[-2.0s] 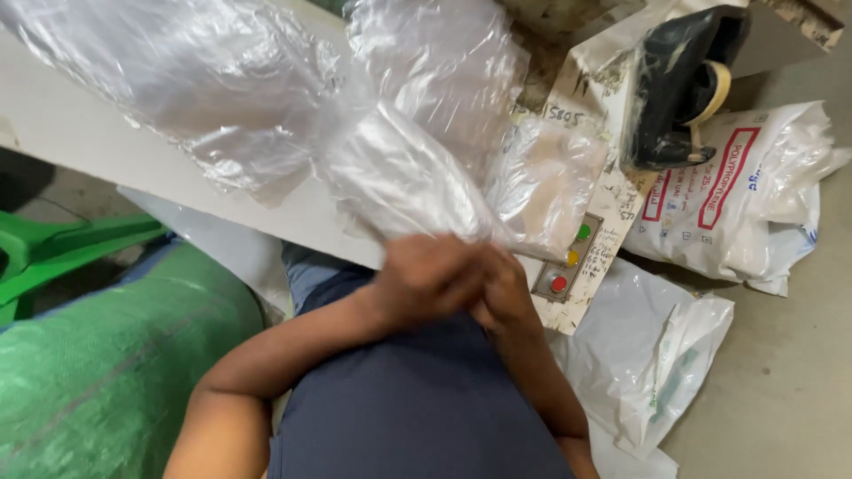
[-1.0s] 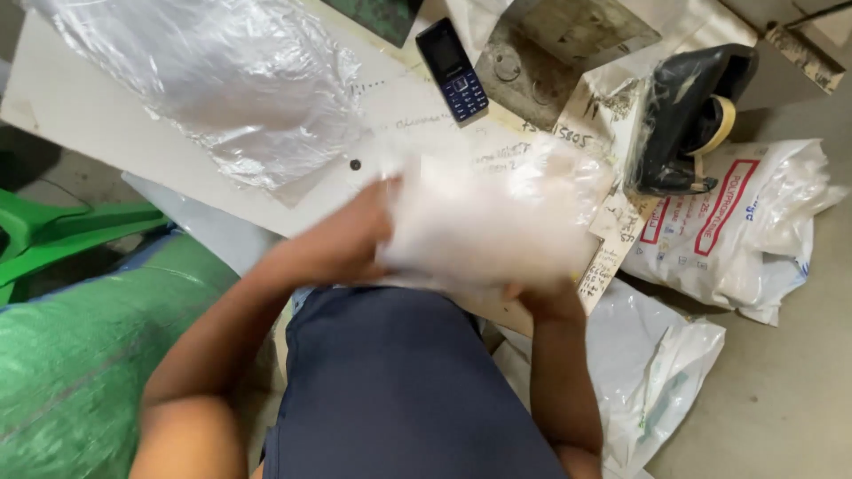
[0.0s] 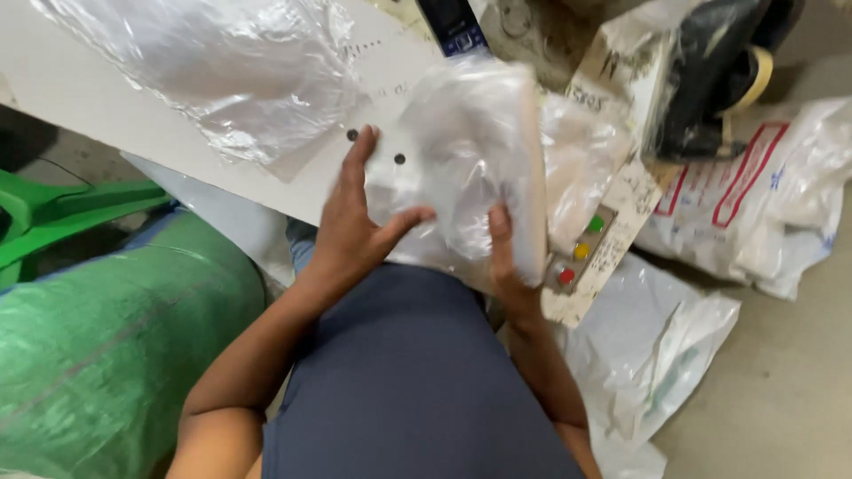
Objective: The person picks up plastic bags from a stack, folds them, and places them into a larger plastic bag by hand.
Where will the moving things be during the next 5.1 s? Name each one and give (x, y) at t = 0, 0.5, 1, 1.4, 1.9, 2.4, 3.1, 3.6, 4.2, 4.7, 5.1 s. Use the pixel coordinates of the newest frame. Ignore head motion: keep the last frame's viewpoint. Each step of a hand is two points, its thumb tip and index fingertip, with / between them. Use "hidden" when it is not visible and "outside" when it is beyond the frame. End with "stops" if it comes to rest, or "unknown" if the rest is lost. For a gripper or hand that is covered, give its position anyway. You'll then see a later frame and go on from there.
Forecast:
folded bundle of clear plastic bags: (415, 233) (444, 218) hidden hidden hidden hidden hidden hidden hidden hidden hidden
bundle of clear plastic bags: (482, 166) (556, 141) (425, 157) (415, 138) (412, 198) (500, 177) (511, 175) (494, 135) (480, 179) (453, 175) (446, 215)
single clear plastic bag: hidden hidden hidden hidden hidden (245, 68) (376, 128) (458, 113) (461, 180) (442, 173) (433, 211)
left hand: (428, 206)/(382, 136) (413, 217)/(407, 191) (416, 180)/(410, 139) (432, 172)/(402, 112) (393, 227)/(387, 184) (294, 93)/(279, 111) (406, 145)/(408, 148) (524, 209)/(535, 196) (513, 215)/(529, 184) (454, 185)/(438, 137) (444, 187)/(445, 164)
right hand: (479, 220)/(494, 195) (548, 181)/(554, 180) (426, 185)/(464, 146) (448, 136)/(484, 100) (437, 230)/(457, 188) (533, 212)/(560, 188) (543, 211)/(545, 199) (499, 204)/(489, 190) (534, 186)/(533, 181) (510, 134)/(509, 122) (448, 198)/(480, 123)

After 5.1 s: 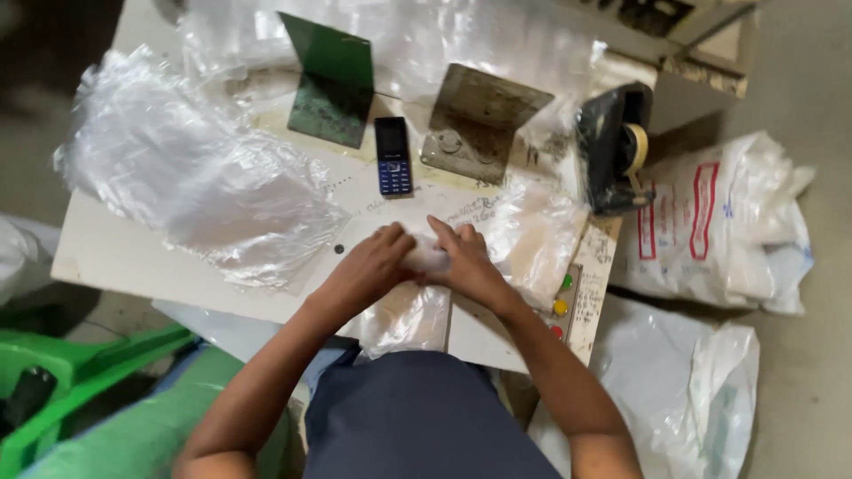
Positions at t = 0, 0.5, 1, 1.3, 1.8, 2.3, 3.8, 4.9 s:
bundle of clear plastic bags: (410, 295) (410, 288) (435, 299) (437, 296) (437, 265) (464, 247) (436, 284) (531, 234)
single clear plastic bag: (410, 295) (410, 288) (435, 299) (437, 296) (437, 265) (464, 247) (436, 284) (531, 234)
left hand: (415, 274)/(411, 255) (415, 251)/(411, 241) (423, 264)/(414, 257) (424, 263)/(415, 248) (438, 281)/(422, 275) (477, 287)/(471, 296) (427, 274)/(418, 248) (466, 257)/(444, 220)
right hand: (421, 282)/(432, 217) (409, 284)/(419, 244) (442, 271)/(448, 254) (445, 265)/(447, 245) (588, 198)/(594, 195) (652, 198)/(649, 221) (436, 271)/(444, 281) (530, 227)/(577, 228)

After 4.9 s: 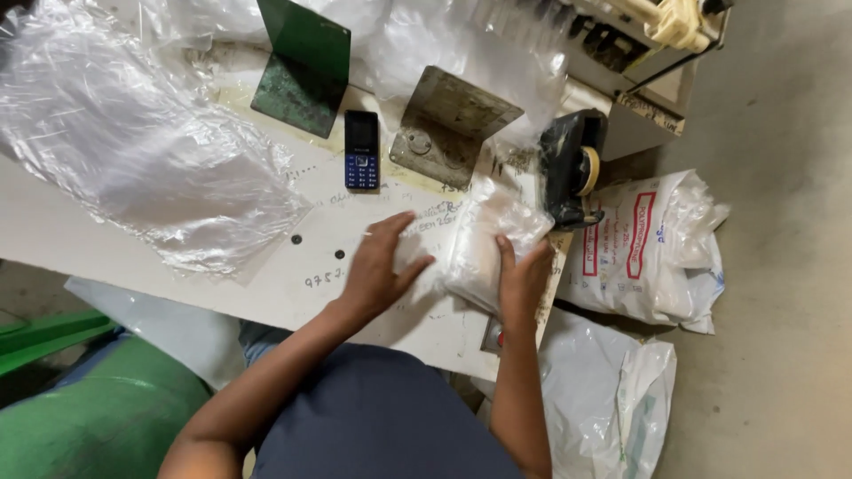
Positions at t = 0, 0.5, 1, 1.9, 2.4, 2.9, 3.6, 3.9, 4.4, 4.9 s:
stack of wrapped bag packets: (486, 259) (477, 235) (508, 263) stops
blue keypad mobile phone: (361, 149) (361, 149) (361, 149) (359, 120) (358, 118) (358, 118) hidden hidden hidden hidden
bundle of clear plastic bags: (240, 20) (240, 20) (240, 20) (240, 20) (240, 20) (240, 20) outside (401, 200) (337, 229) (337, 229)
bundle of clear plastic bags: (466, 51) (466, 51) (466, 51) (466, 51) (466, 51) (466, 51) (701, 89) (648, 111) (374, 405) (376, 380)
left hand: (433, 257)/(413, 218) (459, 257)/(442, 208) (390, 196)/(364, 164) (361, 150)/(345, 135) (252, 79)/(263, 80) outside (245, 22)/(241, 46) (378, 172)/(357, 175) (344, 374)/(354, 340) (345, 407)/(345, 329)
right hand: (495, 233)/(537, 238) (474, 228)/(528, 223) (509, 259)/(557, 245) (379, 257)/(377, 254) (440, 215)/(443, 194) (571, 91)/(541, 102) (702, 115)/(703, 115) (698, 127)/(735, 88) (434, 434)/(437, 407) (400, 367)/(377, 365)

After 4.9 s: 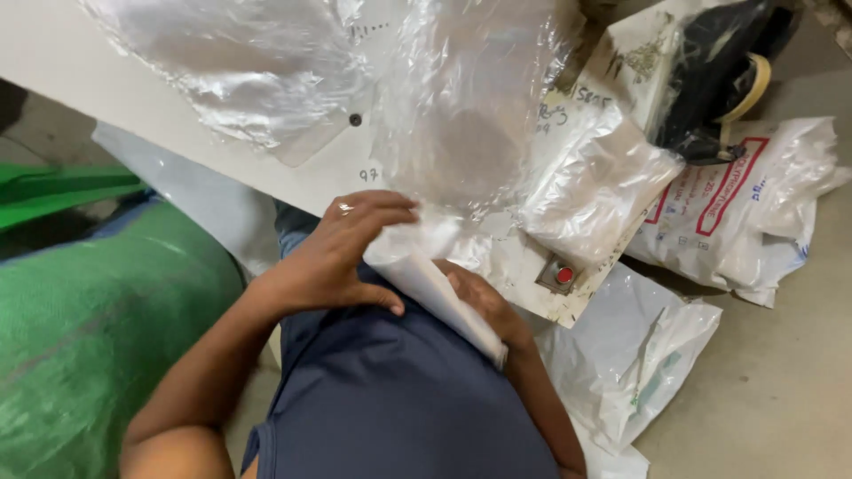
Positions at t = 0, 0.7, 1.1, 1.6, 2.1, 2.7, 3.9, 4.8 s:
bundle of clear plastic bags: (466, 106) (466, 106) (466, 106) (466, 106) (466, 106) (466, 106) (530, 56) (427, 270)
bundle of clear plastic bags: (433, 286) (436, 185) (471, 216) (527, 192) (427, 183) (404, 209) (442, 204) (442, 204)
single clear plastic bag: hidden hidden hidden (250, 40) (283, 98) (341, 152) (442, 204) (442, 204)
left hand: (402, 310)/(409, 225) (451, 184)/(438, 175) (422, 183)/(421, 172) (268, 47)/(264, 82) (396, 145)/(392, 153) (448, 198)/(448, 197) (511, 51)/(490, 64) (388, 322)/(387, 216)
right hand: (457, 276)/(430, 269) (458, 243)/(455, 204) (464, 238)/(494, 192) (504, 215)/(544, 174) (413, 206)/(440, 174) (433, 233)/(452, 205) (592, 88)/(577, 68) (451, 263)/(416, 264)

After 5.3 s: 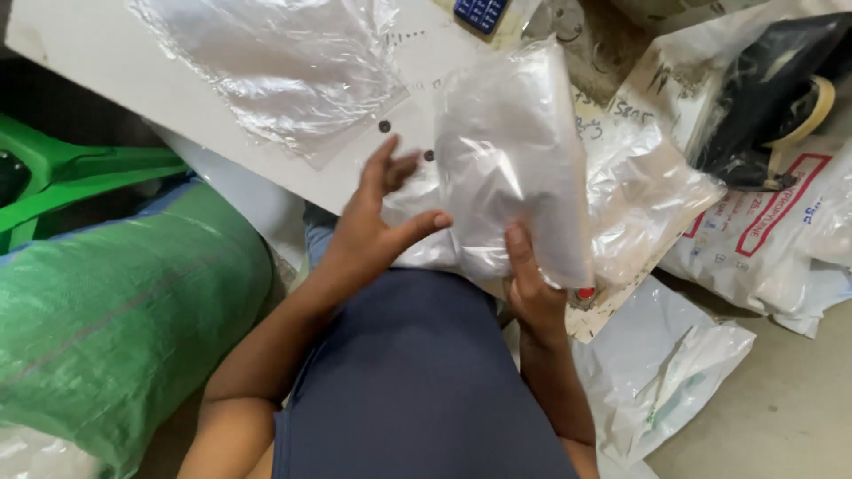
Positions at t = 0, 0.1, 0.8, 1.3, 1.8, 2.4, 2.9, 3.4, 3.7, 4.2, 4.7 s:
bundle of clear plastic bags: (516, 166) (461, 183) (524, 130) (428, 131) (431, 141) (458, 208) (494, 185) (494, 199) (419, 216) (503, 206) (500, 135)
bundle of clear plastic bags: (426, 226) (426, 226) (376, 138) hidden hidden hidden hidden hidden hidden hidden hidden
single clear plastic bag: (426, 226) (426, 226) (376, 138) hidden hidden hidden hidden hidden hidden hidden hidden
single clear plastic bag: hidden hidden hidden hidden hidden hidden (270, 49) (291, 49) (330, 96) (401, 114) (474, 112)
left hand: (443, 208)/(401, 135) (445, 198)/(425, 143) (413, 220)/(416, 199) (430, 169)/(426, 119) (450, 164)/(436, 109) (391, 169)/(393, 155) (328, 100)/(321, 99) (335, 88)/(308, 103) (410, 158)/(410, 162) (451, 150)/(448, 150) (542, 235)/(534, 225)
right hand: (497, 237)/(527, 198) (465, 247)/(507, 194) (530, 194)/(559, 181) (447, 175)/(456, 132) (455, 136)/(508, 109) (467, 251)/(488, 215) (471, 249)/(492, 220) (476, 244)/(493, 222) (450, 224)/(466, 208) (477, 229)/(496, 212) (531, 207)/(512, 211)

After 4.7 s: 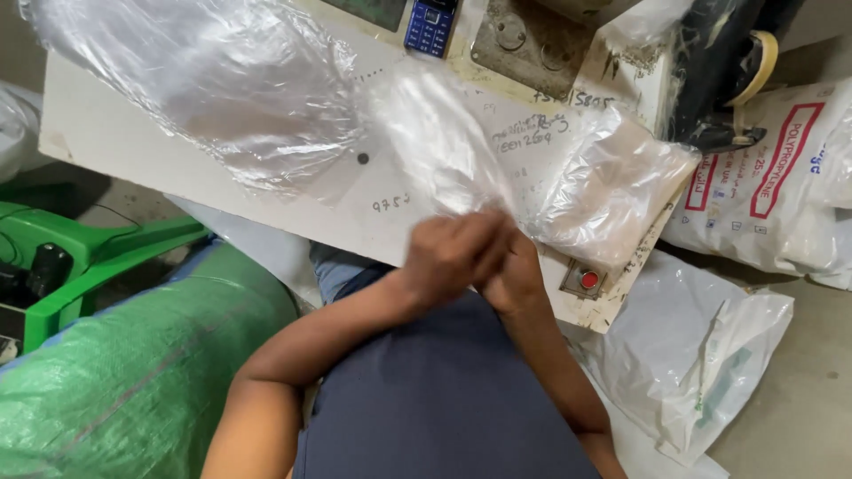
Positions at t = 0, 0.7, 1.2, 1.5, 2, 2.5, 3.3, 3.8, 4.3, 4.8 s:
bundle of clear plastic bags: (439, 146) (443, 136) (446, 219) (438, 181) (437, 229) (456, 220) (505, 182) (505, 177) (502, 175) (651, 226)
single clear plastic bag: (433, 133) (443, 136) (446, 219) (438, 181) (437, 229) (456, 220) (505, 182) (505, 177) (502, 175) (651, 226)
left hand: (512, 231)/(504, 223) (464, 203)/(450, 156) (443, 197)/(450, 156) (441, 160)/(442, 130) (431, 177)/(426, 168) (451, 184)/(446, 172) (487, 215)/(471, 217) (512, 215)/(504, 221) (534, 229)/(525, 233) (591, 162)/(575, 151)
right hand: (508, 209)/(490, 216) (500, 117)/(512, 110) (454, 196)/(478, 123) (402, 237)/(398, 191) (445, 200)/(465, 146) (459, 193)/(473, 159) (776, 92)/(777, 106) (729, 156)/(725, 177) (551, 218)/(546, 250) (660, 192)/(687, 207)

